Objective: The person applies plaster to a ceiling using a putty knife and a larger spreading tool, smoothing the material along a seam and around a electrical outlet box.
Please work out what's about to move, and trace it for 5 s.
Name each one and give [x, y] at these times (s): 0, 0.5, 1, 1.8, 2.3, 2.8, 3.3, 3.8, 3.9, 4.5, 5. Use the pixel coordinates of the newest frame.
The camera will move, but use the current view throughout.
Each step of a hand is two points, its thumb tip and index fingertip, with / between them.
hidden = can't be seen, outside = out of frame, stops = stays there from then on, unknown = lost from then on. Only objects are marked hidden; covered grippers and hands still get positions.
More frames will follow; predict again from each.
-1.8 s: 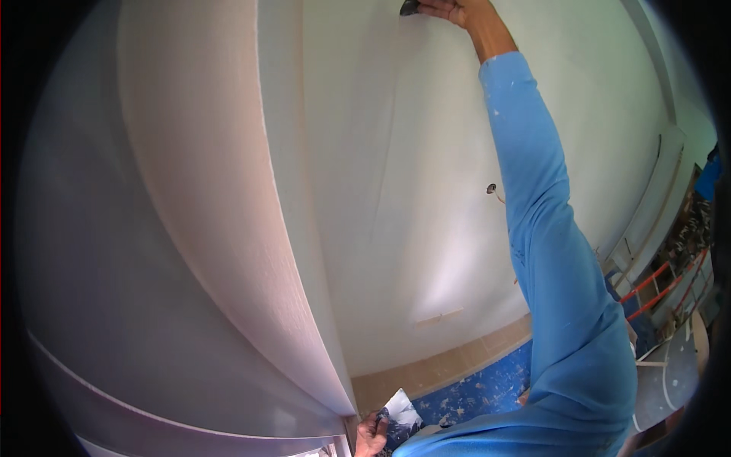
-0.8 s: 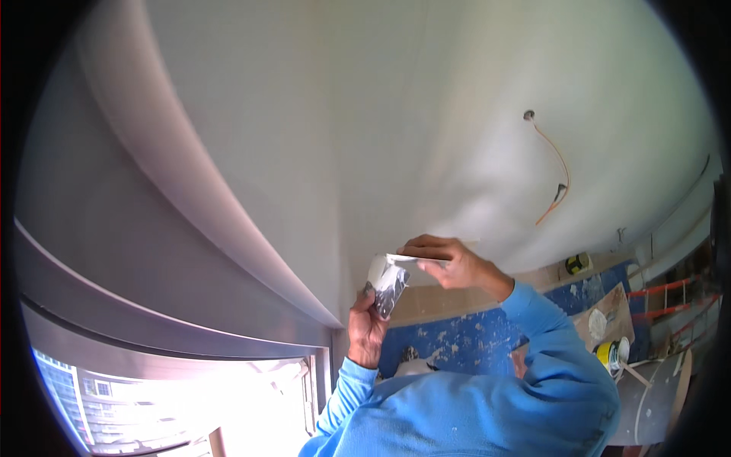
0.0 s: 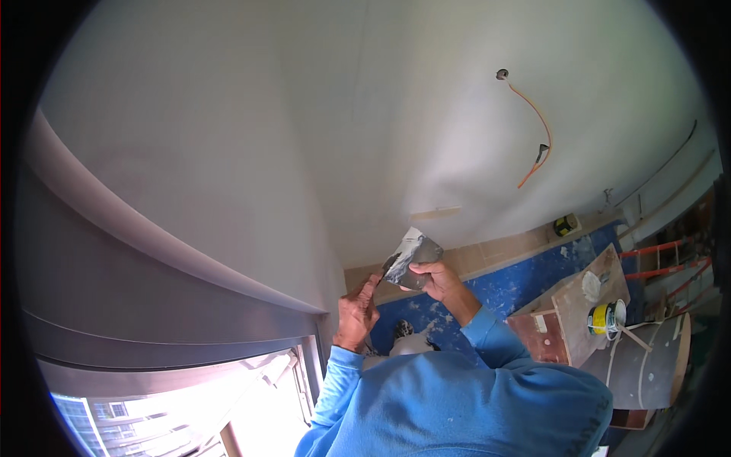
dark metal plaster scraper: [413, 259] [368, 185] [360, 157] [365, 120] [371, 50] outside hidden outside outside [397, 220] [399, 226]
shiny steel scraper with white plaster: [385, 272] [352, 312] [352, 316] [355, 317] [356, 316] [359, 313] [366, 305] [374, 276] [363, 263] [374, 240] [344, 234]
left hand: [371, 291]/[378, 273] [344, 321]/[342, 312] [342, 330]/[340, 322] [343, 328]/[341, 319] [345, 328]/[342, 323] [349, 325]/[344, 320] [360, 318]/[356, 313] [354, 285]/[356, 278] [343, 274]/[345, 266] [351, 245]/[346, 230] [334, 255]/[328, 243]
right hand: [413, 267]/[405, 253] [372, 186]/[368, 176] [356, 155]/[354, 149] [359, 113]/[361, 109] [363, 35]/[365, 40] outside unknown

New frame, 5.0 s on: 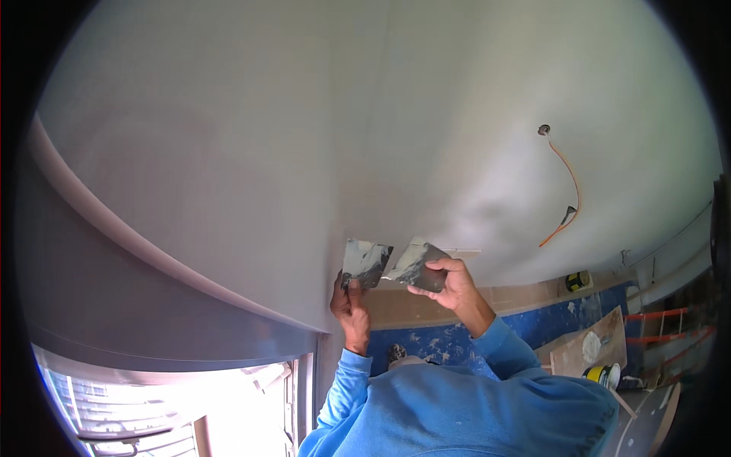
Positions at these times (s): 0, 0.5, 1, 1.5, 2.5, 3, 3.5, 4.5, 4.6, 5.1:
dark metal plaster scraper: [419, 266] [411, 233] [378, 191] [379, 196] [397, 35] outside [426, 46] [417, 325] [425, 311] [415, 326]
shiny steel scraper with white plaster: [365, 263] [391, 314] [359, 336] [365, 337] [367, 341] [367, 338] [367, 343] [390, 334] [396, 337] [388, 357]
left hand: [352, 281]/[348, 268] [372, 328]/[379, 312] [347, 348]/[346, 337] [353, 355]/[350, 337] [353, 352]/[352, 343] [355, 349]/[353, 342] [358, 352]/[355, 346] [373, 339]/[372, 318] [371, 340]/[369, 319] [375, 353]/[379, 331]
right hand: [431, 263]/[420, 251] [416, 234]/[410, 219] [374, 194]/[375, 184] [374, 196]/[378, 187] [390, 5]/[397, 16] outside unknown

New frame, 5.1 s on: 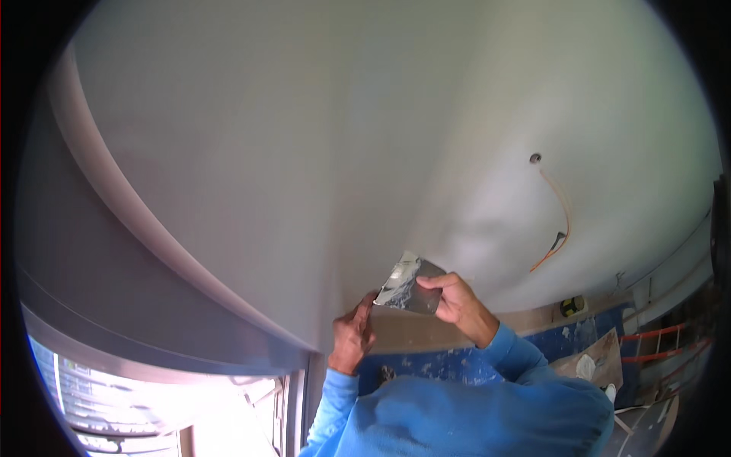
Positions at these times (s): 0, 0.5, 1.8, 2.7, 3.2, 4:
dark metal plaster scraper: [410, 286] outside outside outside outside [374, 50]
shiny steel scraper with white plaster: [382, 316] [373, 338] [369, 327] [368, 338] stops
left hand: [368, 321]/[374, 294] [349, 338]/[354, 329] [348, 327]/[350, 320] [348, 334]/[355, 326] [350, 335]/[352, 320] [349, 335]/[353, 319]
right hand: [423, 277]/[408, 266] outside outside unknown

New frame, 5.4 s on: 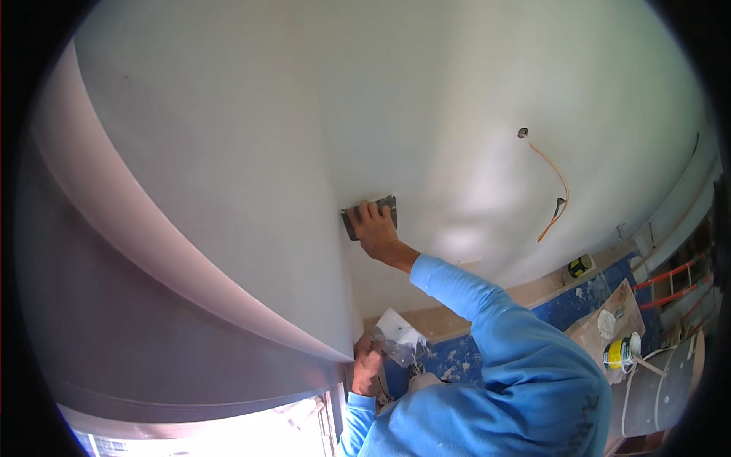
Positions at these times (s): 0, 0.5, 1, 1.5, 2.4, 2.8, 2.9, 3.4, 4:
dark metal plaster scraper: [370, 217] [419, 286] [447, 252] [433, 296] outside outside outside outside outside
shiny steel scraper with white plaster: [397, 337] [394, 300] [394, 281] [402, 266] [416, 298] [413, 295] [412, 296] [410, 297] [412, 304]
left hand: [382, 340]/[384, 335] [380, 306]/[381, 293] [373, 292]/[372, 280] [386, 283]/[380, 273] [394, 304]/[398, 291] [393, 298]/[396, 293] [393, 298]/[395, 293] [392, 300]/[392, 292] [397, 303]/[392, 294]
right hand: [367, 234]/[357, 211] [427, 297]/[399, 280] [457, 271]/[443, 249] [447, 298]/[436, 288] outside outside outside outside outside

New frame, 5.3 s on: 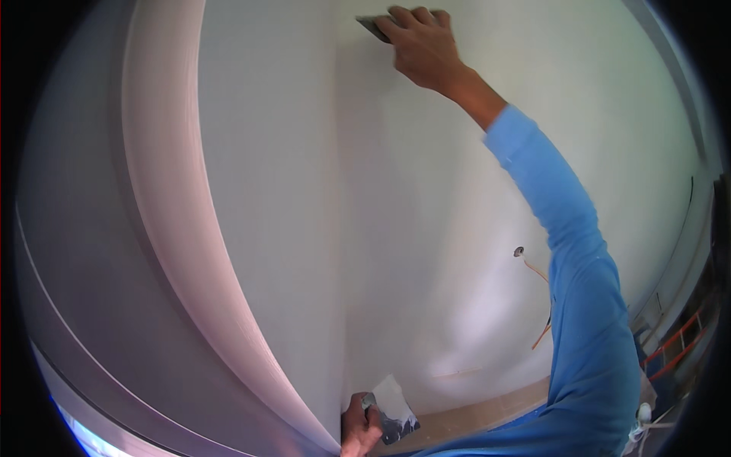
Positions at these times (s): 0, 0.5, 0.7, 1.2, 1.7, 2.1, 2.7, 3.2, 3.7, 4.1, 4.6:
dark metal plaster scraper: [384, 26] [379, 1] [378, 21] [373, 68] [369, 124] [372, 124] [374, 141] [375, 87] [352, 90] [354, 93] [384, 130]
shiny steel scraper with white plaster: [392, 410] [386, 411] [387, 411] [386, 411] [382, 411] [381, 407] [382, 412] [391, 433] [384, 430] stops
left hand: [372, 407]/[369, 397] [370, 407]/[366, 397] [371, 407]/[366, 396] [367, 408]/[366, 398] [361, 410]/[360, 398] [357, 405]/[357, 392] [350, 407]/[353, 392] [359, 422]/[364, 413] stops
right hand: [401, 41]/[379, 26] [356, 5]/outside [352, 26]/[353, 23] [358, 88]/[348, 78] [353, 142]/[345, 125] [354, 148]/[346, 122] [362, 171]/[344, 144] [379, 117]/[360, 113] [354, 117]/[342, 117] [355, 126]/[332, 110] [400, 142]/[376, 127]

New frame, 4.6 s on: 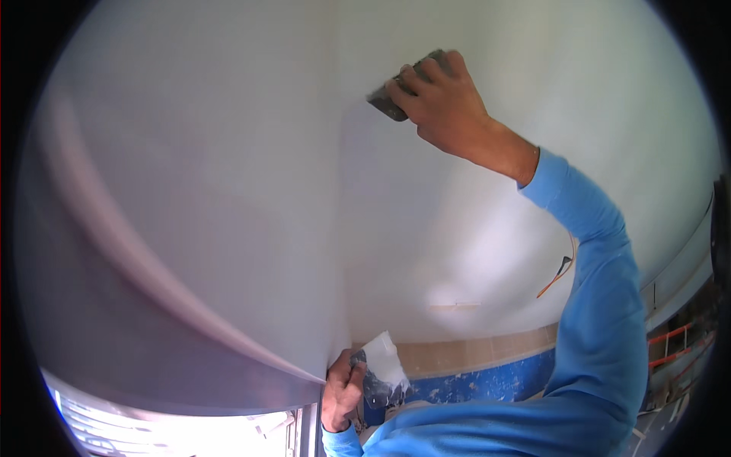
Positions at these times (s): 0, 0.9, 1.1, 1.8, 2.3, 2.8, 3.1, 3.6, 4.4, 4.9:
dark metal plaster scraper: [408, 87] [393, 68] [392, 101] [384, 160] [383, 189] [412, 316] [432, 335] [427, 365] [398, 189] [371, 166]
shiny steel scraper with white plaster: [380, 369] [381, 371] [381, 370] [382, 370] [381, 369] [390, 338] [407, 359] [402, 352] [332, 432] [330, 432]
left hand: [360, 365]/[362, 356] [364, 363]/[369, 352] [364, 363]/[368, 357] [364, 362]/[367, 358] [363, 362]/[365, 353] [364, 343]/[368, 328] [374, 358]/[376, 344] [384, 368]/[383, 356] [309, 430]/[309, 422] [303, 431]/[300, 419]
right hand: [424, 101]/[399, 83] [379, 88]/[367, 57] [379, 124]/[366, 90] [375, 186]/[365, 150] [375, 213]/[362, 180] [410, 336]/[391, 308] [433, 360]/[417, 331] [443, 377]/[424, 367] [414, 203]/[390, 208] [387, 181]/[366, 184]

